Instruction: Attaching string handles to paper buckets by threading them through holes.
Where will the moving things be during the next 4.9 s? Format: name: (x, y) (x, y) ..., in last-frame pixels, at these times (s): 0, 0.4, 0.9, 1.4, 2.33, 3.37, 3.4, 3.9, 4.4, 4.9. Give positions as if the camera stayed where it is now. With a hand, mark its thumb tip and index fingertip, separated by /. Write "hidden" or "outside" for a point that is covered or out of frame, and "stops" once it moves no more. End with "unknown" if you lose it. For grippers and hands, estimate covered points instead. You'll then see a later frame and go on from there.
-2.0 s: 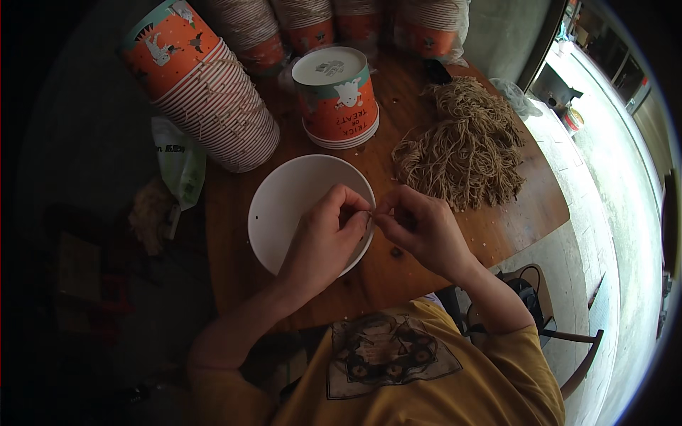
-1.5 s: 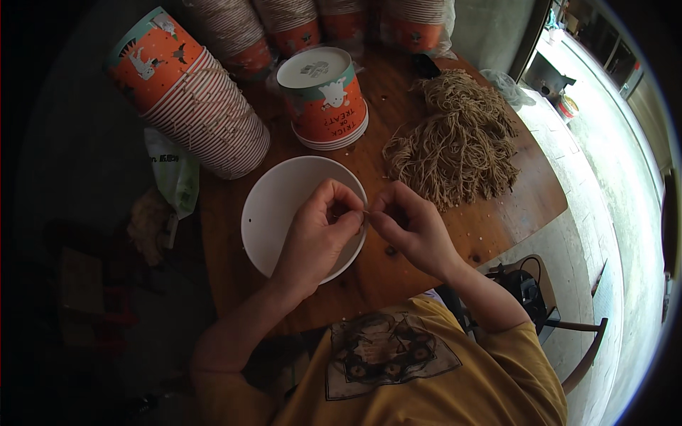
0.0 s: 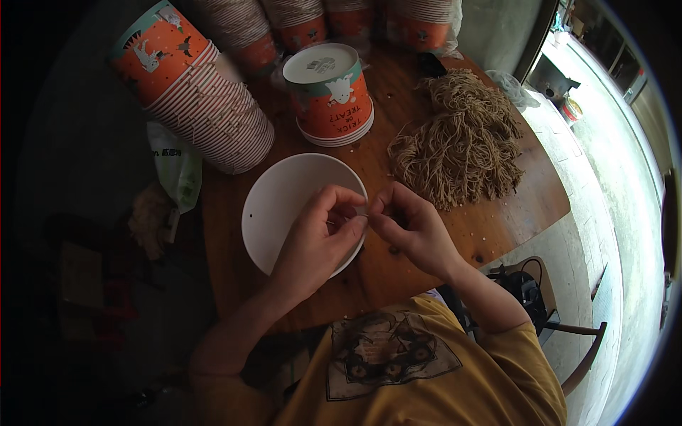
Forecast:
piece of tan twine: (365, 216) (362, 216) (363, 216) (365, 212) (378, 201) (364, 211) (364, 210) (374, 190) (390, 208) (392, 211)
left hand: (358, 221)/(356, 209) (353, 213)/(353, 208) (357, 222)/(351, 218) (359, 209)/(358, 210) (372, 204)/(371, 203) (376, 218)/(376, 202) (379, 219)/(380, 202) (388, 215)/(388, 207) (388, 205)/(383, 212) (390, 211)/(384, 210)
right hand: (373, 219)/(377, 215) (373, 217)/(373, 213) (375, 214)/(373, 214) (373, 215)/(374, 209) (383, 199)/(381, 195) (381, 212)/(379, 197) (379, 213)/(376, 197) (377, 174)/(372, 166) (391, 226)/(400, 214) (394, 217)/(402, 208)

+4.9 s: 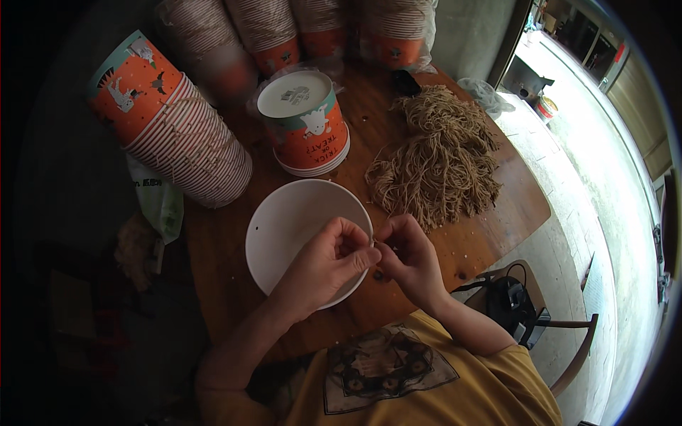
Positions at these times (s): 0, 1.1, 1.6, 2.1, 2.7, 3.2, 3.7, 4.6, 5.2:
piece of tan twine: (374, 243) (369, 221) (380, 210) (392, 224) (393, 235) (386, 245) (388, 245) (394, 243) (400, 241)
left hand: (372, 244)/(366, 242) (369, 220)/(372, 225) (383, 226)/(392, 232) (391, 234)/(394, 234) (390, 247)/(380, 229) (392, 247)/(384, 226) (383, 246)/(380, 235) (390, 249)/(387, 229) (398, 241)/(386, 217)
right hand: (377, 248)/(383, 238) (394, 243)/(372, 224) (401, 208)/(399, 200) (385, 269)/(400, 262) (403, 236)/(406, 226) (400, 248)/(403, 237) (399, 250)/(404, 242) (403, 250)/(408, 240) (410, 252)/(407, 238)

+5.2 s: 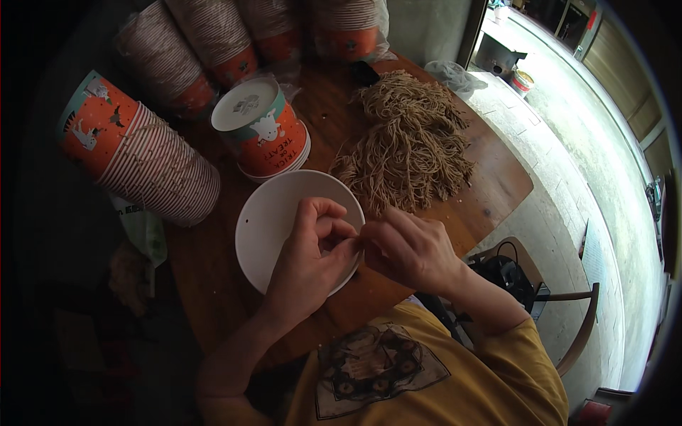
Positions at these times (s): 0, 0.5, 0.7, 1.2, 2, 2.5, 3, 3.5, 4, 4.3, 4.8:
orange paper bucket with white inside: (299, 234) (299, 234) (299, 234) (299, 234) (299, 234) (299, 234) (299, 234) (299, 234) (293, 229) (290, 237) (277, 236)
piece of tan twine: (359, 237) (360, 239) (362, 241) (358, 243) (364, 244) (365, 254) (372, 244) (376, 250) (366, 258) (352, 291) (334, 313)
left hand: (357, 238)/(341, 215) (355, 243)/(341, 214) (361, 250)/(349, 218) (343, 244)/(346, 235) (353, 242)/(354, 237) (354, 241)/(356, 236) (359, 240)/(360, 236) (364, 243)/(357, 238) (348, 283)/(342, 254) (357, 279)/(361, 249) (314, 284)/(317, 259)
right hand: (373, 247)/(365, 233) (372, 243)/(373, 235) (370, 241)/(372, 235) (369, 243)/(371, 240) (376, 250)/(378, 252) (378, 272)/(381, 269) (383, 240)/(382, 239) (384, 255)/(387, 247) (395, 253)/(387, 236) (370, 296)/(363, 286) (384, 332)/(368, 340)

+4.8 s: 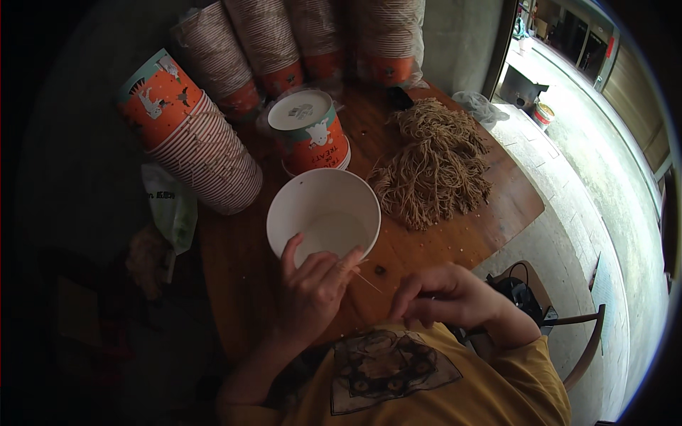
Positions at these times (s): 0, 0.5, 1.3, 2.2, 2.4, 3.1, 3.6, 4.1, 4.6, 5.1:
orange paper bucket with white inside: (324, 222) (326, 223) (333, 217) (313, 213) (314, 213) (316, 221) (318, 224) (320, 228) (336, 228) (336, 228)
piece of tan twine: (372, 285) (364, 214) (395, 214) (331, 199) (330, 199) (329, 210) (328, 212) (330, 215) (361, 217) (341, 222)
left hand: (349, 271)/(356, 246) (263, 224)/(271, 226) (368, 246)/(368, 223) (321, 243)/(335, 204) (324, 243)/(337, 204) (352, 234)/(352, 234) (360, 234)/(359, 234) (364, 232)/(364, 235) (350, 210)/(354, 219) (374, 225)/(379, 231)
right hand: (413, 305)/(399, 312) (486, 205)/(475, 212) (442, 199)/(431, 200) (358, 240)/(358, 234) (358, 237)/(358, 232) (368, 242)/(366, 237) (371, 244)/(366, 236) (375, 246)/(370, 237) (396, 249)/(399, 244) (366, 224)/(370, 215)

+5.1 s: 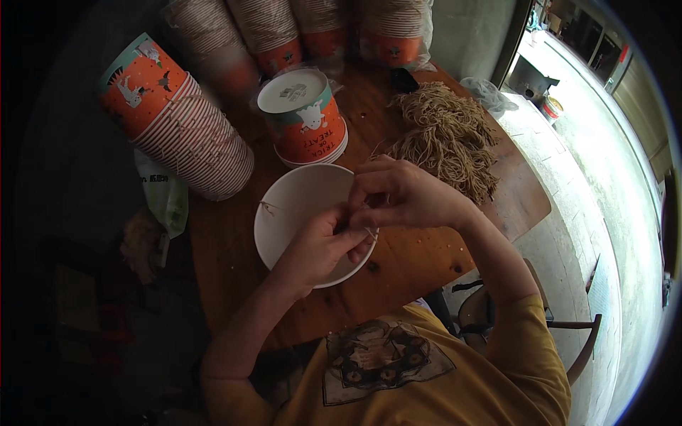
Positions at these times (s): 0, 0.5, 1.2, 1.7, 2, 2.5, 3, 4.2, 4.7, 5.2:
piece of tan twine: (330, 218) (324, 215) (362, 181) (363, 181) (365, 184) (371, 207) (356, 214) (322, 207) stops
left hand: (368, 222)/(373, 228) (376, 227)/(382, 225) (375, 215)/(378, 214) (378, 217)/(382, 214) (377, 218)/(381, 216) (381, 228)/(379, 209) (380, 233)/(371, 208) (374, 237)/(374, 223) (369, 234)/(370, 222) (380, 231)/(371, 218)
right hand: (358, 223)/(363, 212) (359, 221)/(365, 214) (382, 241)/(393, 235) (397, 225)/(403, 209) (388, 235)/(395, 229) (395, 216)/(386, 197) (407, 223)/(405, 216) (393, 238)/(397, 225) (390, 240)/(396, 228) (392, 234)/(397, 224)

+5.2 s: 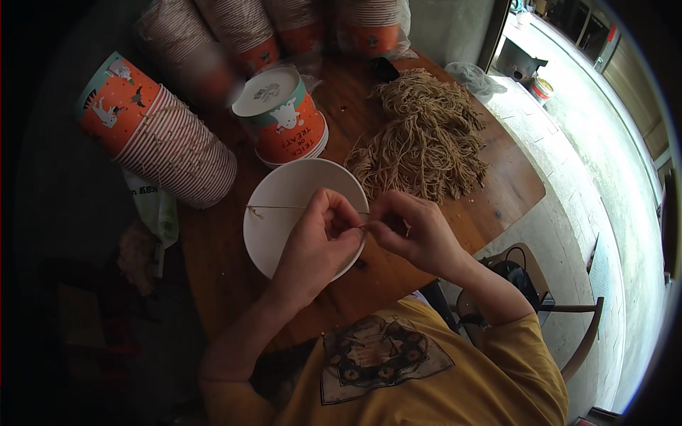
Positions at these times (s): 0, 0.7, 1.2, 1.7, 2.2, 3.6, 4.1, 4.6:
orange paper bucket with white inside: (306, 222) (306, 222) (306, 222) (306, 222) (306, 222) (311, 212) (268, 228) (127, 24)
piece of tan twine: (305, 208) (304, 209) (310, 208) (314, 208) (316, 205) (325, 195) (187, 174) hidden
left hand: (361, 229)/(351, 216) (363, 226)/(351, 214) (366, 226)/(359, 217) (365, 227)/(363, 220) (366, 229)/(363, 218) (356, 258)/(349, 230) (180, 174)/(204, 168) (77, 54)/(91, 42)
right hand: (375, 230)/(379, 220) (378, 230)/(380, 220) (380, 230)/(378, 220) (383, 211)/(379, 210) (386, 206)/(381, 204) (389, 211)/(380, 195) (389, 276)/(291, 129) unknown

